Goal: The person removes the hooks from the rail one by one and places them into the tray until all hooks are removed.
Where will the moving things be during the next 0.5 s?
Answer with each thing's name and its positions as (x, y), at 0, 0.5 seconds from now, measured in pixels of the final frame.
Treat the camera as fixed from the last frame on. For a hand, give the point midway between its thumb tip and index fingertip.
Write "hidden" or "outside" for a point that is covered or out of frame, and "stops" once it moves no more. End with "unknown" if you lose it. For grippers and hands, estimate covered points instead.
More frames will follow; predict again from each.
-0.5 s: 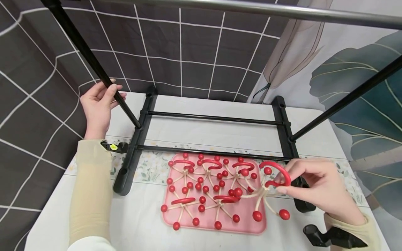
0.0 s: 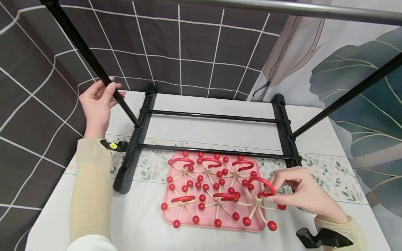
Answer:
red and cream multi-prong hook: (259, 199) (250, 201)
right hand: (275, 197) (264, 198)

